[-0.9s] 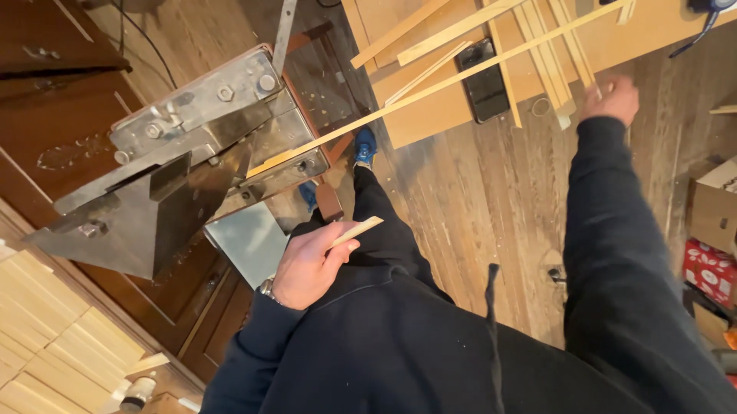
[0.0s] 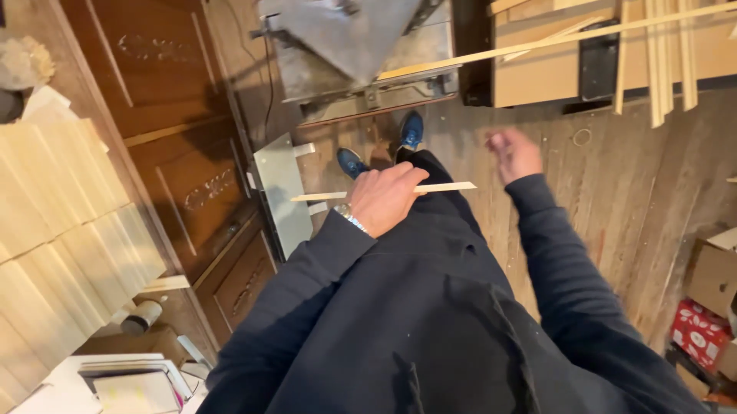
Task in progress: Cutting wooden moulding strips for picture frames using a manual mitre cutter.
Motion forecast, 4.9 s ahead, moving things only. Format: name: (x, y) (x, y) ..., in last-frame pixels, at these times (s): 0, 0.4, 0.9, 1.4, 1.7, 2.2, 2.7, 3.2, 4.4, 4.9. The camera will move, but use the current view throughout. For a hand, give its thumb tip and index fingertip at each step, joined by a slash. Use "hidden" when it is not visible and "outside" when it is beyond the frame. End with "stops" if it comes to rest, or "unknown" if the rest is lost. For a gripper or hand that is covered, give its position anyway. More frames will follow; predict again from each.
short mitred wooden moulding strip: (383, 192) (406, 146) (419, 103) (416, 103) (411, 107) (409, 112) (408, 116) (402, 118) (409, 115) (410, 114)
long wooden moulding strip: (570, 38) (571, 52) (589, 46) (589, 41) (591, 40) (594, 42) (597, 42) (604, 48) (633, 38) (633, 34)
left hand: (417, 190)/(423, 177) (427, 134)/(436, 110) (440, 83)/(435, 72) (437, 83)/(435, 84) (433, 85)/(433, 86) (431, 88)/(431, 84) (429, 89)/(428, 87) (422, 91)/(419, 81) (422, 88)/(423, 87) (429, 92)/(428, 90)
right hand: (496, 136)/(491, 136) (479, 60)/(480, 50) (462, 73)/(461, 67) (468, 67)/(462, 66) (476, 68)/(464, 62) (480, 69)/(464, 63) (480, 73)/(469, 66) (487, 76)/(480, 81) (472, 62)/(472, 68) (472, 61)/(472, 68)

